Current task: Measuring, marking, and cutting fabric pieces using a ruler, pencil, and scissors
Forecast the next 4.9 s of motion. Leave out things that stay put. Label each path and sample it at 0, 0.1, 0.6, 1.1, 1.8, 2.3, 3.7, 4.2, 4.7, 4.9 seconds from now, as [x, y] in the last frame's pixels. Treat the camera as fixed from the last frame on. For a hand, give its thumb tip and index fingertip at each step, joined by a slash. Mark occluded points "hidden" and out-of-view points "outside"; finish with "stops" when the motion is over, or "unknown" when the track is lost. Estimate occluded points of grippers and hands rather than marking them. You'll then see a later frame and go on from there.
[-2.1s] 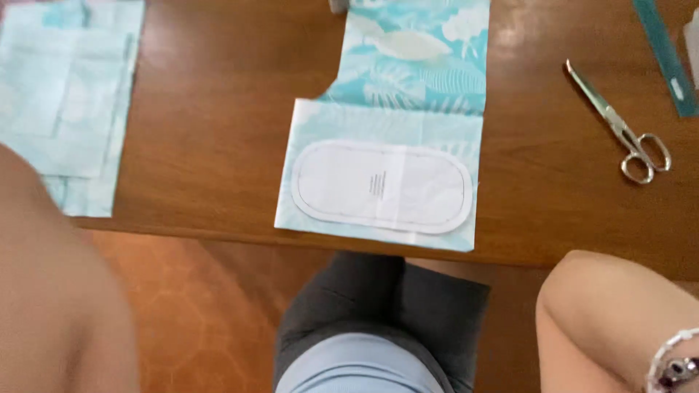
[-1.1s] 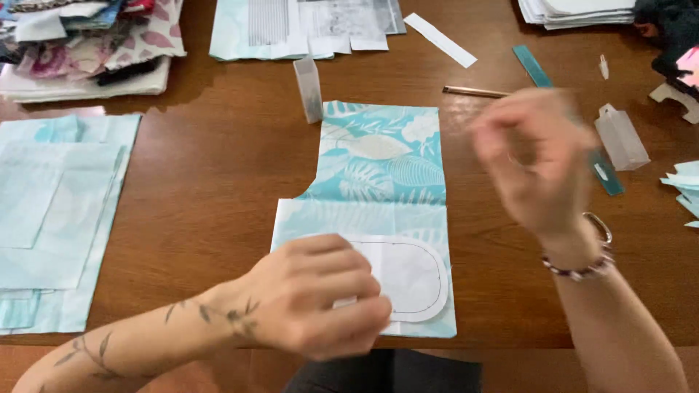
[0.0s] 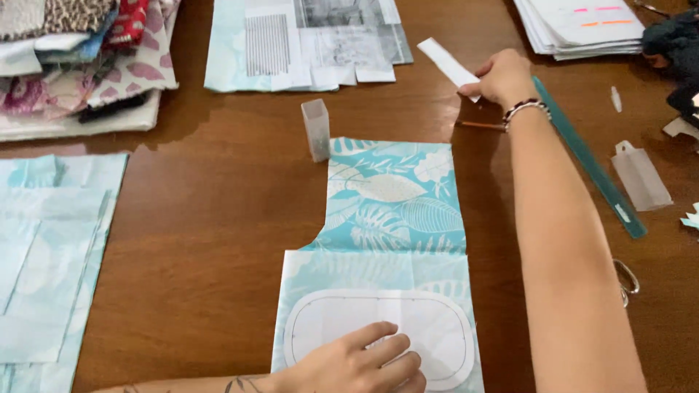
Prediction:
white paper strip: [450, 68] [452, 69] [476, 165] [473, 176] stops
left hand: [418, 367]/[405, 375] [419, 374]/[402, 378] [422, 385]/[412, 384] [401, 347]/[422, 331] [380, 384]/[411, 331] [378, 391]/[413, 327] outside/[398, 343] [399, 357]/[398, 348] [404, 358]/[394, 325] [404, 359]/[393, 325]
right hand: [459, 94]/[478, 78] [463, 88]/[477, 76] [501, 178]/[503, 161] [439, 342]/[448, 306] [439, 357]/[445, 305] [438, 345]/[435, 291] stops

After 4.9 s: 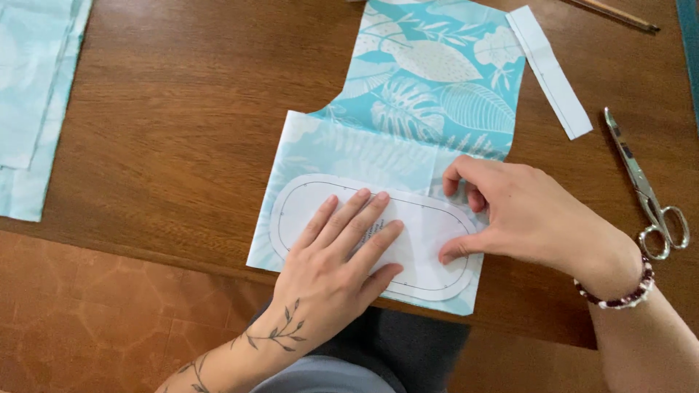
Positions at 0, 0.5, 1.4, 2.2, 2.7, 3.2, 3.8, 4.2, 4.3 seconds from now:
left hand: [402, 263]/[400, 226] [405, 262]/[400, 228] [387, 272]/[390, 234] [408, 273]/[414, 257] [420, 286]/[430, 276] [433, 285]/[459, 273] [423, 284]/[462, 271] [416, 280]/[459, 267] [417, 281]/[460, 267]
right hand: [441, 264]/[450, 201] [442, 264]/[451, 202] [445, 267]/[451, 204] [412, 290]/[384, 222] [421, 309]/[384, 222] [637, 113]/[644, 70] [618, 46]/[621, 9] [672, 33]/[682, 17] [650, 59]/[664, 42]

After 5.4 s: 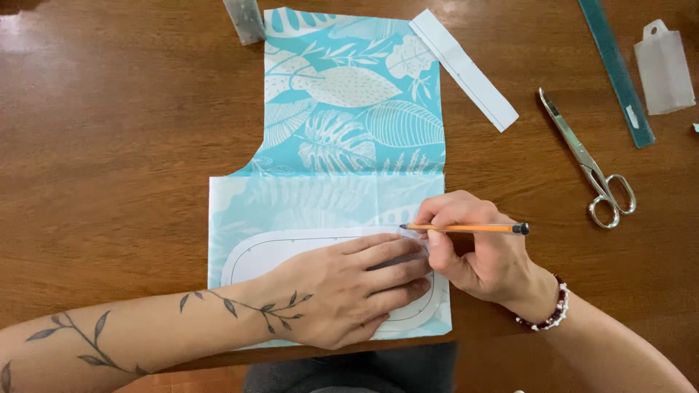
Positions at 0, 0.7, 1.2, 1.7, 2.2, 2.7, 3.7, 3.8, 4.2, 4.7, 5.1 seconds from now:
orange pen: [464, 228] [473, 234] [487, 242] [500, 259] [509, 280] [509, 271] [497, 303] [481, 283] [475, 262] [460, 260] [458, 216]
left hand: [393, 321]/[429, 285] [391, 323]/[428, 287] [392, 323]/[426, 288] [391, 325]/[430, 287] [392, 326]/[431, 291] [390, 327]/[430, 292] [395, 331]/[432, 299] [397, 331]/[436, 301] [390, 326]/[439, 299] [399, 327]/[447, 311] outside
right hand: [434, 237]/[433, 225] [444, 240]/[445, 229] [454, 246]/[456, 239] [467, 263]/[471, 251] [470, 280]/[473, 276] [470, 265]/[471, 268] [476, 288]/[476, 279] [470, 298]/[465, 286] [469, 270]/[462, 261] [428, 268]/[444, 243] [446, 264]/[451, 256]

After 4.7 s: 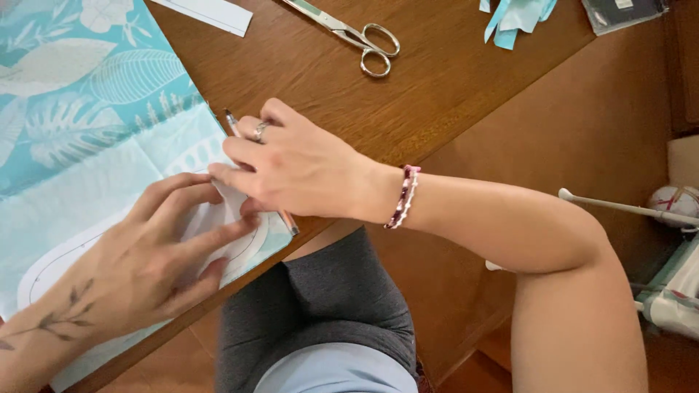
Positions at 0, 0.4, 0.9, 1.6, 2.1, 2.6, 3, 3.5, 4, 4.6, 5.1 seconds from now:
orange pen: [261, 172] [221, 134] [214, 130] [232, 161] [261, 185] [250, 159] [295, 141] [284, 157] [290, 175] [297, 197] [296, 221]
left hand: [224, 262]/[250, 221] [505, 240]/[480, 243] [550, 214]/[537, 218] [508, 253]/[514, 257] [232, 287]/[211, 281] [211, 266]/[235, 231] [212, 260]/[236, 221] [211, 257]/[234, 217] [210, 259]/[234, 219] [213, 262]/[233, 231] [214, 261]/[226, 239]
right hand: [234, 196]/[225, 164] [234, 183]/[249, 174] [230, 170]/[249, 172] [248, 210]/[246, 174] [255, 224]/[228, 179] [231, 162]/[201, 155] [248, 174]/[261, 155] [239, 179]/[240, 176] [245, 195]/[246, 193] [253, 217]/[255, 216] [251, 239]/[253, 237]

